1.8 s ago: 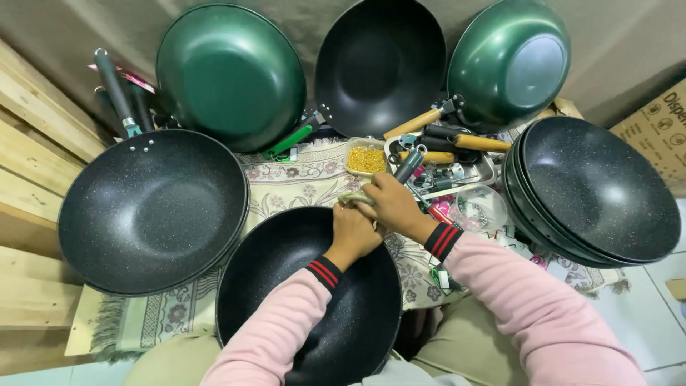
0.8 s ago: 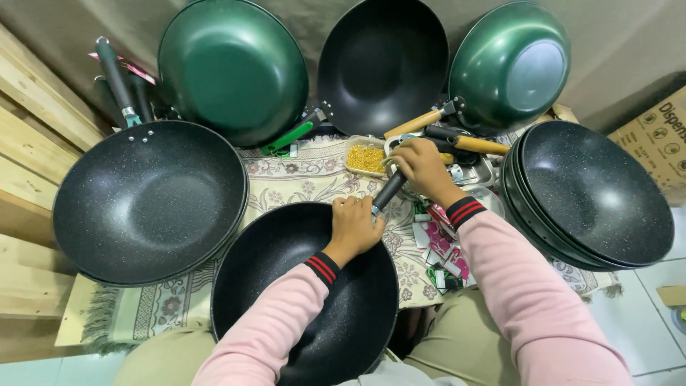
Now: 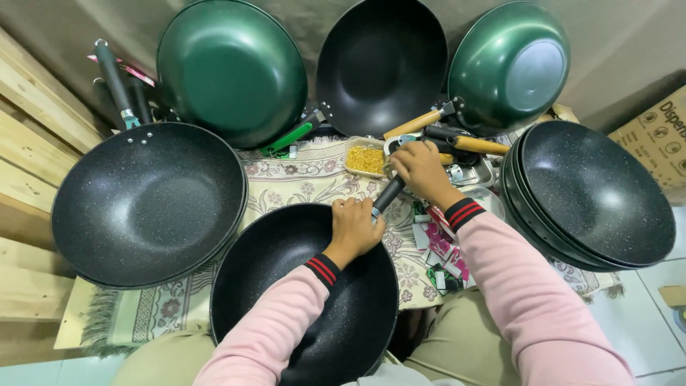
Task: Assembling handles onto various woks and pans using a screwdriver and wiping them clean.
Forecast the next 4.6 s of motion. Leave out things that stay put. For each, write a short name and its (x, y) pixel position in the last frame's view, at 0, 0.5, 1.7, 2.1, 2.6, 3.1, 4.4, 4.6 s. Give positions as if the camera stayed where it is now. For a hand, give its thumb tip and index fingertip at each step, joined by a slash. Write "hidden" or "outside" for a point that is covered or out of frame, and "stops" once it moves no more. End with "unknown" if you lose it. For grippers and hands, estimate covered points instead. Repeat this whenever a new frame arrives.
green wok with black interior and dark handle: (304, 295) (303, 293) (334, 229) stops
pale green wiping cloth: (393, 164) (371, 208) hidden (355, 253) (315, 178) (354, 261) (301, 269) (357, 276)
left hand: (381, 220)/(369, 212) (378, 220)/(368, 215) (275, 200)/(278, 169) (277, 202)/(281, 171) (284, 201)/(281, 173) (289, 198)/(282, 173) (305, 198)/(283, 164) (305, 198)/(283, 165)
right hand: (390, 160)/(391, 159) (376, 210)/(363, 198) (392, 189)/(379, 165) (374, 274)/(347, 254) (321, 188)/(315, 182) (359, 262)/(350, 254) (314, 278)/(296, 266) (374, 277)/(354, 277)

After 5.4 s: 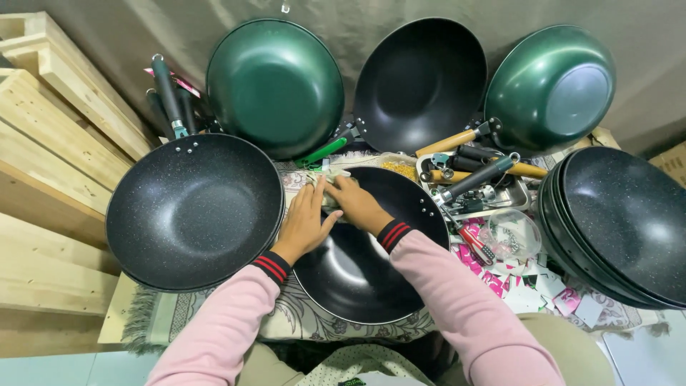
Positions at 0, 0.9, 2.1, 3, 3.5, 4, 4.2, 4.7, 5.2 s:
pale green wiping cloth: (333, 186) (322, 258) (370, 297) (342, 285) (337, 201) (381, 251) (391, 297) (417, 194) (443, 184)
right hand: (342, 208)/(320, 183) (335, 264)/(323, 248) (391, 298)/(396, 292) (363, 296)/(342, 277) (335, 215)/(327, 201) (401, 266)/(385, 243) (394, 310)/(388, 281) (426, 202)/(422, 191) (438, 189)/(445, 177)

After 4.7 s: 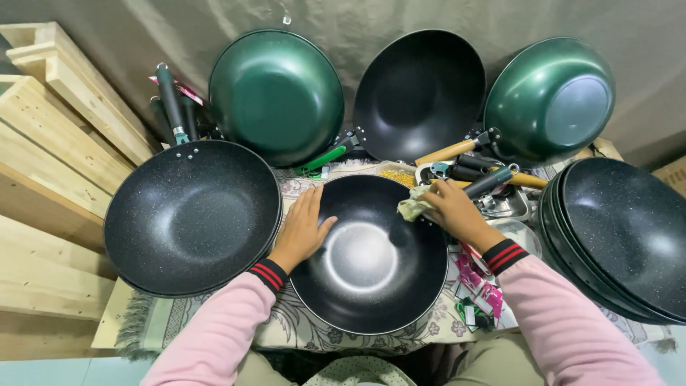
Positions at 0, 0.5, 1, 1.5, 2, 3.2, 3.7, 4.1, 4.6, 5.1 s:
green wok with black interior and dark handle: (366, 254) (367, 254) (366, 254) (366, 252) (360, 251) (353, 209) (349, 188) (338, 192) (350, 188) (349, 189)
pale green wiping cloth: (416, 204) (442, 194) (480, 181) (473, 184) (472, 174) (405, 122) (393, 142) (346, 176) (401, 141) (398, 143)
left hand: (335, 219)/(321, 186) (336, 218)/(321, 186) (336, 219)/(322, 187) (337, 220)/(323, 185) (354, 227)/(342, 199) (344, 167)/(350, 174) (338, 140)/(347, 120) (330, 137)/(341, 120) (340, 145)/(352, 127) (341, 147)/(351, 127)
right hand: (424, 212)/(421, 201) (436, 199)/(444, 187) (488, 176)/(485, 167) (475, 174)/(502, 187) (470, 148)/(471, 157) (399, 111)/(409, 110) (397, 124)/(393, 118) (347, 168)/(342, 139) (411, 123)/(405, 126) (403, 116)/(395, 111)

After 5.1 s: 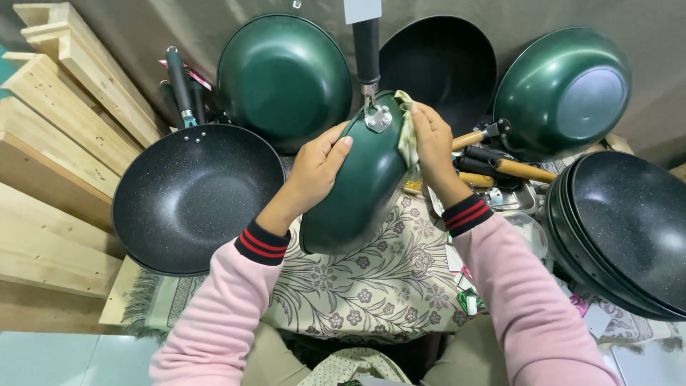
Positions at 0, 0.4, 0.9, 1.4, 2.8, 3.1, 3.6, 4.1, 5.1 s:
green wok with black interior and dark handle: (357, 177) (355, 177) (341, 174) (350, 177) (340, 175) (349, 178) (345, 178) (350, 176) (338, 181)
pale green wiping cloth: (407, 134) (392, 137) (358, 166) (400, 139) (350, 182) (408, 146) (376, 133) (402, 130) (365, 153)
left hand: (350, 134)/(360, 114) (347, 130)/(360, 111) (319, 119)/(331, 105) (337, 134)/(354, 118) (326, 131)/(341, 115) (334, 133)/(347, 116) (336, 130)/(349, 114) (336, 133)/(349, 117) (334, 136)/(347, 118)
right hand: (414, 107)/(406, 101) (402, 115)/(399, 101) (358, 161)/(355, 128) (412, 106)/(405, 106) (337, 196)/(323, 164) (415, 129)/(405, 132) (384, 105)/(383, 95) (406, 106)/(402, 111) (367, 138)/(367, 107)

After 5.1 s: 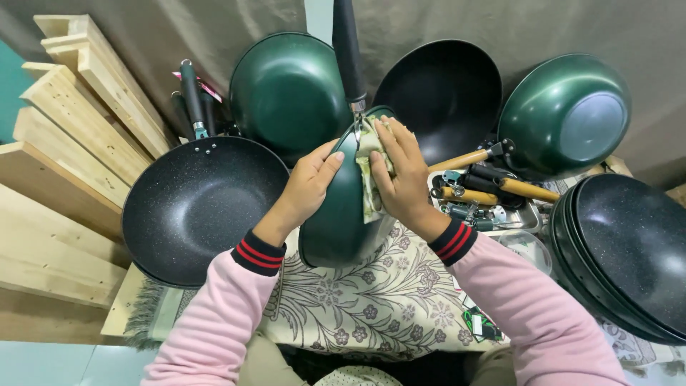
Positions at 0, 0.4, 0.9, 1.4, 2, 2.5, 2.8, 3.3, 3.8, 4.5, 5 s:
green wok with black interior and dark handle: (345, 193) (358, 189) (347, 190) (356, 191) (346, 192) (361, 191) (359, 198) (375, 204) (378, 185) (386, 181) (391, 178)
pale green wiping cloth: (372, 166) (410, 161) (370, 179) (409, 160) (380, 174) (415, 160) (371, 167) (374, 176) (426, 164) (430, 290) (430, 290)
left hand: (343, 149)/(355, 132) (349, 151)/(360, 133) (342, 143)/(353, 126) (348, 153)/(362, 135) (344, 152)/(358, 135) (354, 159)/(369, 139) (350, 165)/(341, 122) (365, 168)/(347, 123) (309, 141)/(321, 132) (309, 143)/(319, 136) (315, 139)/(322, 132)
right hand: (374, 151)/(376, 122) (419, 138)/(412, 134) (346, 214)/(357, 155) (416, 138)/(412, 128) (368, 204)/(361, 165) (416, 129)/(409, 131) (351, 174)/(365, 125) (364, 223)/(365, 141) (425, 176)/(403, 144) (435, 245)/(446, 219) (460, 214)/(460, 212)

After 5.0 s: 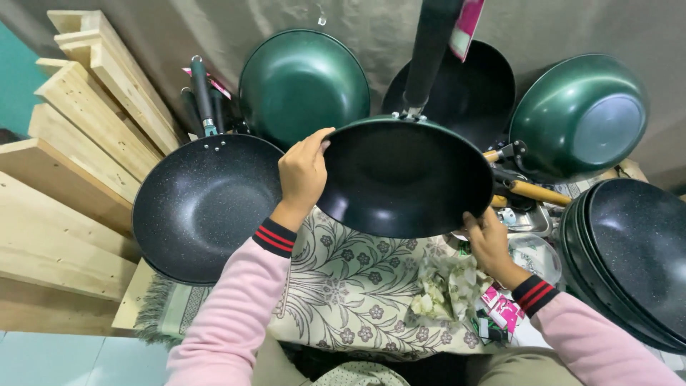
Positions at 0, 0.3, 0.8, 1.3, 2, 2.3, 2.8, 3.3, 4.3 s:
green wok with black interior and dark handle: (401, 177) (389, 148) (229, 171) (215, 196) (218, 203) (223, 199) stops
black speckled wok without handle: (658, 258) (658, 258) (658, 258) (658, 258) (658, 258) (658, 258) (658, 258) (659, 267) (684, 251)
left hand: (326, 138)/(333, 130) (299, 109)/(293, 93) (141, 127)/(118, 116) (151, 158)/(135, 156) (163, 168)/(136, 171) (192, 135)/(170, 124) (479, 199)/(479, 189) (596, 236)/(560, 248) (583, 240)/(567, 244)
right hand: (469, 214)/(470, 212) (479, 192)/(477, 188) (334, 180)/(330, 176) (299, 194)/(299, 186) (293, 205)/(304, 189) (339, 220)/(337, 200) (636, 170)/(637, 166) outside outside

